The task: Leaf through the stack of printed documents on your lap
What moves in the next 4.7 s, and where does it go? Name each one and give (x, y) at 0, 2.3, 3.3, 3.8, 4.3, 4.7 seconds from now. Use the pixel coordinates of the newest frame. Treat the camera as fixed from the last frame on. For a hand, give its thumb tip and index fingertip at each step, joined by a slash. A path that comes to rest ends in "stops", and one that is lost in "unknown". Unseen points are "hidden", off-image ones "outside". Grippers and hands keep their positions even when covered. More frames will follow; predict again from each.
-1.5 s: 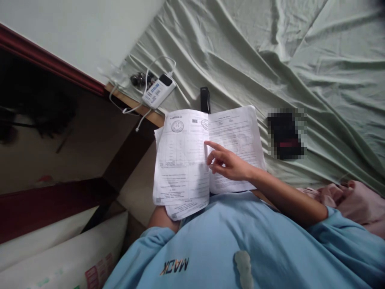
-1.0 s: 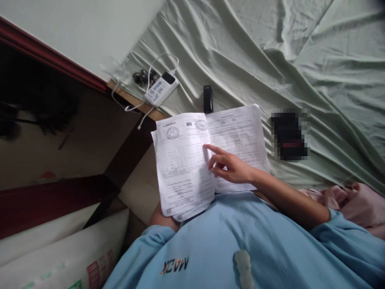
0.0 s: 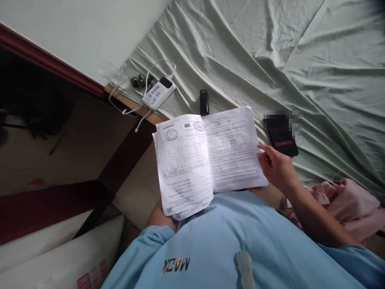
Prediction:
stack of printed white documents: (209, 159) (233, 160) (231, 148) (232, 156) stops
right hand: (258, 155)/(255, 148) (206, 175)/(207, 168) (252, 134)/(259, 117) (250, 142)/(247, 145) (248, 147)/(245, 141) (254, 133)/(245, 131)

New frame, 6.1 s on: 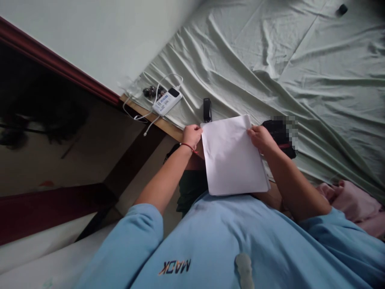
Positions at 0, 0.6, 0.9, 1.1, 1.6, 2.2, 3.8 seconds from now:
stack of printed white documents: (233, 157) (235, 154) (236, 154) (236, 153) (233, 151) (228, 148) (232, 148)
left hand: (204, 130)/(203, 131) (201, 124)/(203, 125) (196, 120)/(204, 111) (202, 123)/(211, 115) (201, 125)/(204, 114) (204, 143)/(203, 157) (203, 141)/(203, 148)

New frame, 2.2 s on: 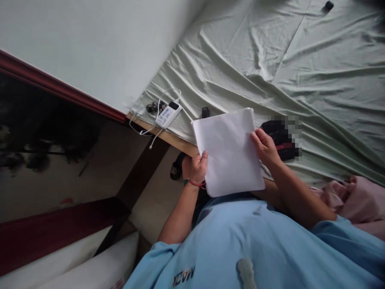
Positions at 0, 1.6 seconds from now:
left hand: (206, 151)/(206, 164) (204, 148)/(205, 155)

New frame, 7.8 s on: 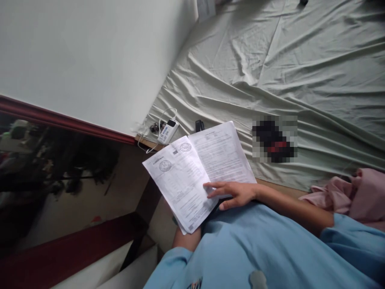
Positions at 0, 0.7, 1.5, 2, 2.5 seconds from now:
right hand: (222, 210)/(206, 197) (236, 157)/(238, 143) (239, 152)/(239, 153) (230, 162)/(223, 158) (223, 204)/(205, 186)

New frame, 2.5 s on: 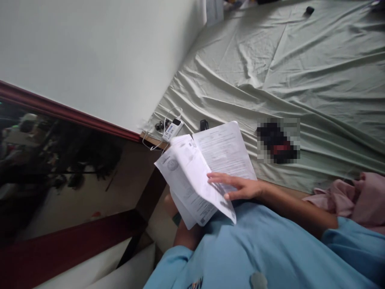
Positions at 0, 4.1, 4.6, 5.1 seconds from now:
stack of printed white documents: (206, 169) (208, 169) (204, 168) (194, 177)
right hand: (226, 201)/(209, 183) (237, 157)/(237, 159) (229, 170)/(229, 170) (220, 202)/(211, 192)

